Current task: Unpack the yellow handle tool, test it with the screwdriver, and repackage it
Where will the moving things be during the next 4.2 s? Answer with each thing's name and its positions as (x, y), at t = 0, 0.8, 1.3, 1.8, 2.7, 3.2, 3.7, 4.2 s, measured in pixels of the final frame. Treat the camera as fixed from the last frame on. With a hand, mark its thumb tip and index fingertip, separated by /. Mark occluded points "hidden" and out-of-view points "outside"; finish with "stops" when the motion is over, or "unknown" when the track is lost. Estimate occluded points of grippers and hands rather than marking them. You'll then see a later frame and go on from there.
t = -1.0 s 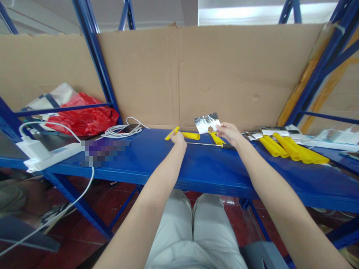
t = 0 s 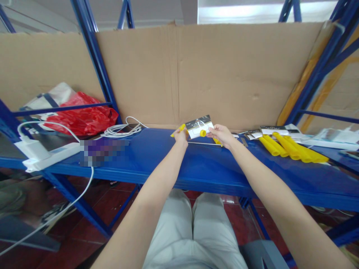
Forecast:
yellow T-shaped scraper: (188, 132) (208, 141) (207, 145) (214, 146) (214, 149) (214, 148) (213, 148) (211, 146)
black and white packaging card: (200, 127) (201, 126) (203, 124) (204, 126) (204, 130) (209, 129) (208, 129) (201, 128)
left hand: (187, 128)/(182, 125) (192, 124)/(195, 126) (202, 123)/(198, 122) (198, 126)/(197, 126) (197, 128)/(194, 123) (200, 128)/(199, 131) (209, 130)/(209, 132) (202, 129)/(203, 130)

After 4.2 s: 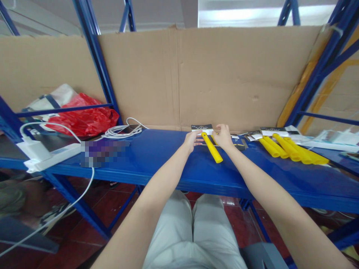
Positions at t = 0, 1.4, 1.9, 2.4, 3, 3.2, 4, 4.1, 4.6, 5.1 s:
yellow T-shaped scraper: (211, 147) (285, 141) (291, 144) (297, 146) stops
black and white packaging card: (202, 129) (277, 117) hidden hidden (287, 130) stops
yellow T-shaped scraper: (216, 139) (216, 139) (216, 139) (213, 135) (210, 136) (210, 138) (208, 138) (209, 135) (221, 135) (213, 137)
metal scraper blade: hidden (244, 143) (244, 143) (244, 143) (244, 143) (244, 141) (242, 135) (237, 129) (235, 133) (217, 133)
left hand: (202, 131)/(203, 132) (205, 134)/(203, 130) (209, 136)/(208, 131) (221, 143)/(222, 139) (206, 142)/(207, 138) (203, 143)/(203, 137) (204, 140)/(202, 140) (205, 139)/(204, 139) (213, 139)/(216, 136) (211, 141)/(212, 137)
right hand: (212, 131)/(214, 128) (272, 129)/(270, 124) unknown

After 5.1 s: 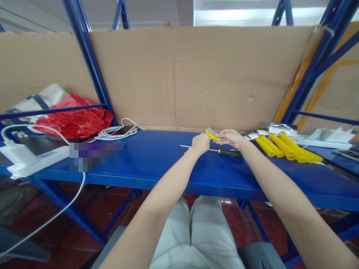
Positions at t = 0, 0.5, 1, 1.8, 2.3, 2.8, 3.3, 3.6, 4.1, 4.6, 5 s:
yellow T-shaped scraper: (208, 137) (200, 142) (200, 143) (200, 145) (200, 144) (200, 145) (200, 145) (201, 145) stops
metal scraper blade: (214, 133) (212, 131) (212, 136) (213, 138) (214, 138) (213, 139) (215, 139) (216, 140) hidden hidden hidden
small yellow clamp plate: hidden hidden hidden hidden (222, 142) (228, 136) (229, 128) (220, 134) (218, 138) stops
right hand: (216, 136)/(219, 134) (214, 136)/(216, 137) (214, 139)/(215, 139) (222, 146)/(221, 146) (225, 146)/(223, 144) (226, 137)/(228, 138) (229, 127)/(229, 128) (215, 131)/(224, 134) (212, 135)/(220, 137) stops

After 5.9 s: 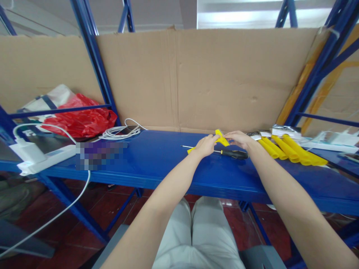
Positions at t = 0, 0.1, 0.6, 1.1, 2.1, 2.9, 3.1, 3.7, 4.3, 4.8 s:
small yellow clamp plate: (222, 138) (222, 138) (222, 140) (223, 142) (224, 144) (224, 143) (224, 143) (224, 142) (225, 143) (226, 145)
right hand: (218, 135)/(221, 138) (218, 135)/(221, 138) (231, 138)/(229, 137) unknown

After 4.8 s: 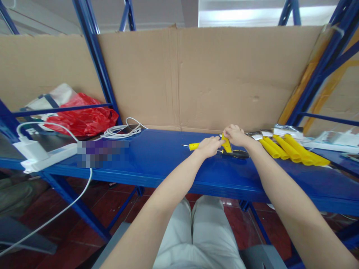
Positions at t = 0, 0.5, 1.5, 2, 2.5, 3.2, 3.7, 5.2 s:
small yellow clamp plate: (227, 144) (227, 144) (226, 142) (224, 138) (220, 139) (221, 144) (221, 144) (213, 135)
left hand: (218, 145)/(223, 142) (218, 146)/(223, 142) (218, 145)/(222, 141) (217, 142)/(220, 136) (212, 143)/(216, 133) (213, 147)/(218, 142) (214, 148)/(218, 142) (214, 141)/(216, 138)
right hand: (226, 135)/(224, 137) (226, 136)/(223, 137) (224, 133)/(223, 131) (220, 135)/(220, 137) (217, 137)/(217, 139) (240, 138)/(234, 134) (238, 143)/(235, 140) (218, 132)/(223, 134)

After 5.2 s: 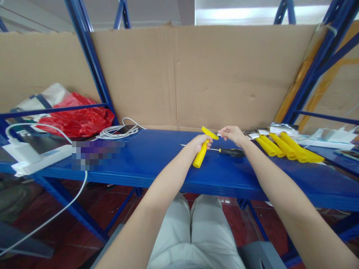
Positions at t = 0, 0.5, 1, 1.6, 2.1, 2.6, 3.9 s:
small yellow clamp plate: (210, 134) (208, 133) (207, 132) (207, 131) (208, 131) (208, 132) (196, 133)
left hand: (212, 140)/(213, 138) (211, 141)/(212, 137) (210, 139)/(211, 136) (211, 138)/(212, 134) (212, 139)/(213, 134) (212, 139)/(213, 135) (201, 139)/(201, 134)

